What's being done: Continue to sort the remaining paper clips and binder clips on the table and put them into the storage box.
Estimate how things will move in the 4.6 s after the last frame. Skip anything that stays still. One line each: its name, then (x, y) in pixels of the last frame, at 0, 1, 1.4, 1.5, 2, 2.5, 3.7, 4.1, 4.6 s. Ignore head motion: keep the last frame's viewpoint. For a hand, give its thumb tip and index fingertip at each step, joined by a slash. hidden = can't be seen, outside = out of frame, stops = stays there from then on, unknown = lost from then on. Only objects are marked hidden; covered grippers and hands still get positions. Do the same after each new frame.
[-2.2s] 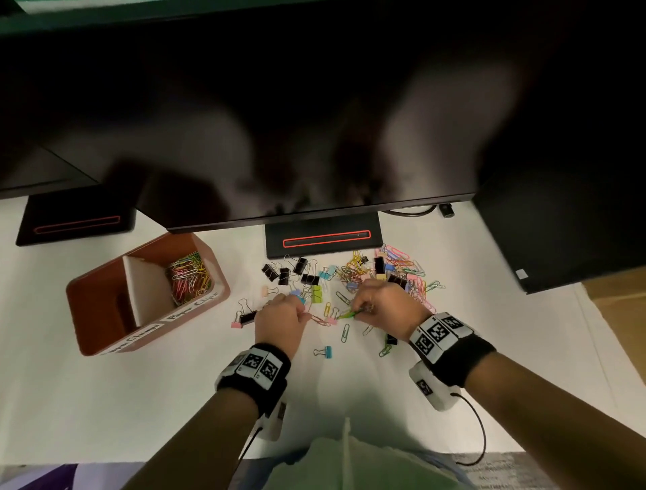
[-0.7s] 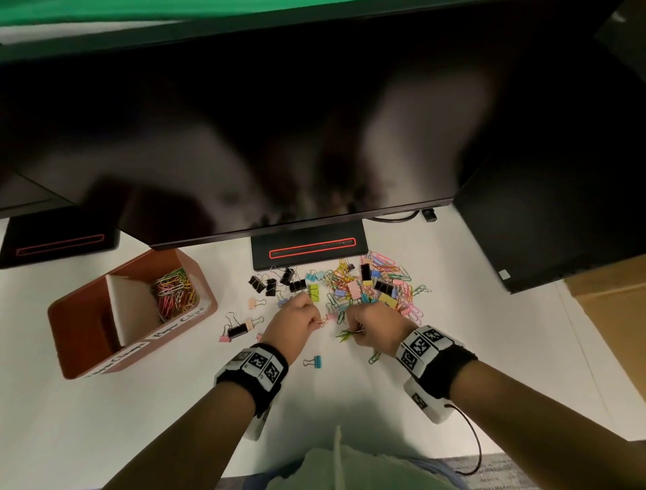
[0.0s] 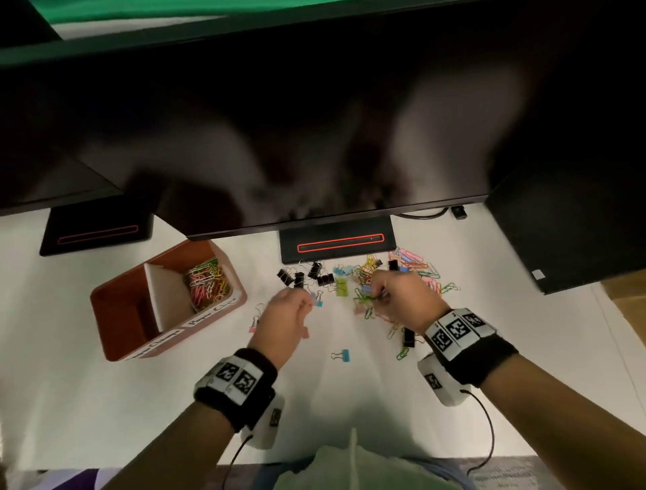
pile of mixed colourful clips: (404, 283) (404, 283) (403, 299) (400, 299) (382, 338) (365, 346) stops
yellow paper clip: hidden hidden hidden hidden hidden (361, 299) (166, 262) hidden hidden
bunch of purple and pink paper clips: hidden hidden hidden hidden hidden (387, 293) (175, 271) hidden hidden
peach binder clip: hidden hidden hidden hidden hidden hidden (352, 289) (367, 286) (383, 283)
large pink binder clip: hidden hidden (384, 283) (381, 291) (364, 334) stops
left hand: (306, 305)/(312, 307) (276, 276)/(285, 259) (379, 279)/(383, 259) (381, 280)/(385, 264) (356, 301)/(363, 289) (360, 304)/(361, 294) (166, 272)/(172, 262) (240, 282)/(248, 271) (333, 301)/(331, 285)
right hand: (374, 304)/(374, 300) (314, 273)/(311, 262) (414, 267)/(402, 257) (409, 269)/(395, 258) (409, 290)/(400, 275) (394, 301)/(388, 294) (179, 275)/(178, 260) (315, 276)/(308, 268) (375, 289)/(372, 281)

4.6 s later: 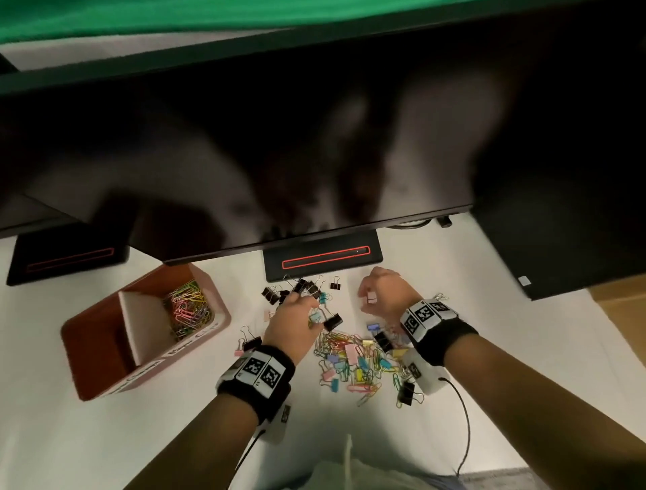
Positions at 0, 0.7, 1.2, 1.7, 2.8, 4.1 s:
peach binder clip: (370, 298) (365, 296) (391, 280) stops
left hand: (320, 319)/(318, 302) (297, 311)/(302, 300) (309, 308)/(312, 302) (323, 351)/(322, 353) (299, 338)/(300, 334) (327, 370)/(331, 339)
right hand: (363, 304)/(359, 295) (363, 298)/(362, 286) (354, 322)/(346, 322) (342, 332)/(330, 326) (344, 322)/(336, 319) (359, 369)/(349, 349)

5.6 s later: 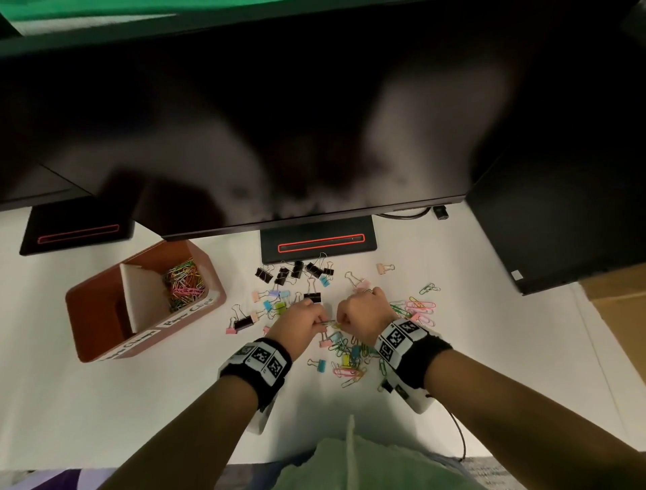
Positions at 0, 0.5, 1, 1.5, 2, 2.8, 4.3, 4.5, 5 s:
bunch of coloured paper clips: (326, 322) (320, 319) (188, 283) hidden hidden hidden hidden hidden hidden
bunch of yellow paper clips: (340, 323) (344, 323) (248, 290) hidden hidden hidden hidden hidden hidden
bunch of pink paper clips: hidden hidden hidden hidden hidden (410, 301) (394, 303) (375, 287) (161, 263)
left hand: (325, 324)/(326, 318) (316, 319)/(318, 319) (187, 287)/(190, 285) (172, 293)/(180, 280) (333, 326)/(342, 320) (338, 319)/(340, 320) (360, 313)/(360, 315) (318, 296)/(319, 299) (167, 280)/(165, 277)
right hand: (340, 319)/(340, 319) (348, 317)/(349, 316) (249, 290)/(251, 290) (186, 281)/(191, 266) (450, 301)/(426, 281) (413, 299)/(410, 296) (395, 304)/(394, 303) (383, 287)/(378, 287) (168, 268)/(166, 262)

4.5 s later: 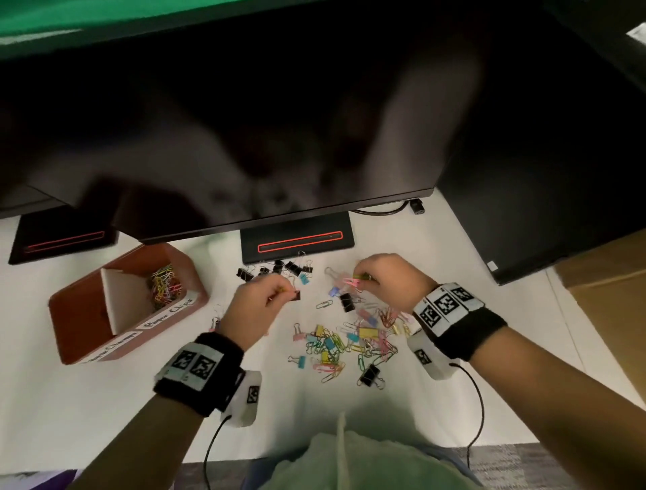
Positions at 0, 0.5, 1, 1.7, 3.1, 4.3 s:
bunch of pink paper clips: (350, 282) (140, 265) hidden hidden hidden hidden
bunch of pink paper clips: hidden hidden hidden hidden (381, 321) (371, 299)
left hand: (293, 292)/(294, 296) (147, 281)/(145, 279) (246, 301)/(253, 294) (329, 300)/(330, 300) (340, 319)/(344, 320) (332, 352)/(331, 352)
right hand: (357, 282)/(354, 282) (146, 270)/(145, 264) (284, 274)/(279, 269) (391, 297)/(386, 294) (388, 314)/(384, 312) (379, 300)/(376, 294)

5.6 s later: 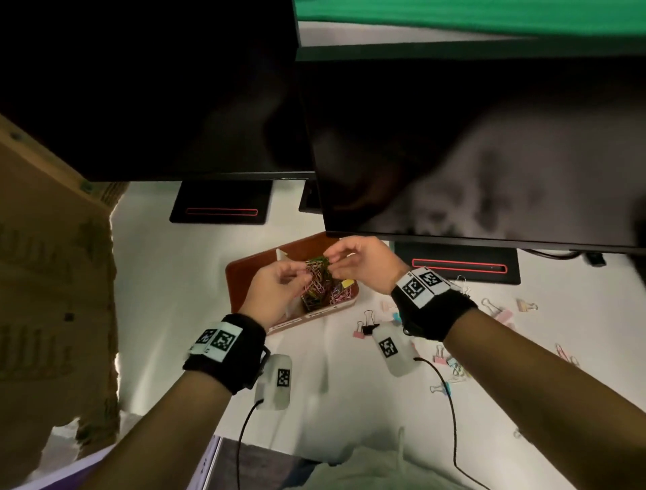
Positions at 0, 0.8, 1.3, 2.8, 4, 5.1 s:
yellow binder clip: (514, 377) (514, 377) (505, 372) (526, 366) hidden hidden
left hand: (308, 278)/(310, 269) (466, 364)/(463, 351) (474, 375)/(469, 351) (465, 354)/(464, 355) (470, 348)/(471, 345) (498, 354)/(498, 344)
right hand: (335, 277)/(324, 259) (547, 371)/(537, 356) (547, 412)/(530, 371) (529, 378)/(525, 361) (536, 370)/(531, 368) (532, 349)/(531, 348)

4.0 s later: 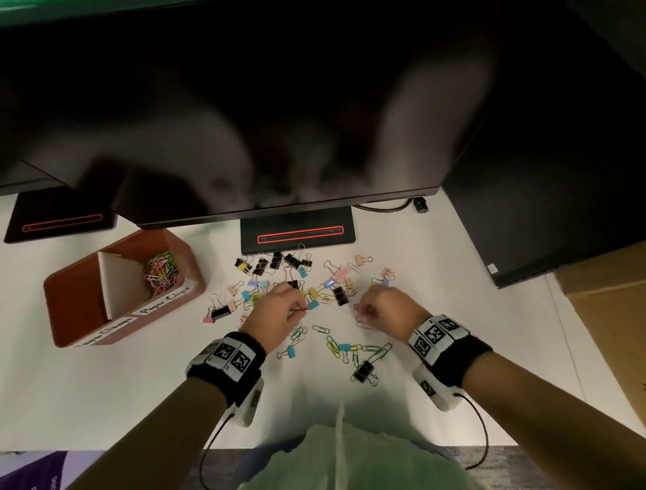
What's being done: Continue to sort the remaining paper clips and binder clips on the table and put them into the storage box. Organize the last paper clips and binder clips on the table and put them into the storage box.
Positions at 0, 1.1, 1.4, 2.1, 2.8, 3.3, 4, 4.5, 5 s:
bunch of yellow paper clips: (333, 348) (333, 348) (333, 348) (337, 345) (335, 344) (321, 333) (259, 324) (222, 327) (128, 275)
large pink paper clip: hidden (370, 326) (370, 326) (370, 326) (370, 326) (368, 327) (358, 327) (335, 329) (206, 279)
left hand: (303, 310)/(305, 307) (333, 310)/(336, 301) (333, 304)/(334, 303) (339, 342)/(340, 336) (332, 337)/(335, 333) (319, 335)/(320, 334) (260, 327)/(262, 322) (227, 328)/(230, 323) (133, 282)/(132, 277)
right hand: (362, 317)/(362, 317) (358, 299)/(363, 299) (353, 301)/(358, 295) (345, 304)/(349, 303) (368, 298)/(367, 298) (372, 318)/(368, 316) (359, 328)/(358, 325) (328, 328)/(336, 327) (198, 282)/(202, 282)

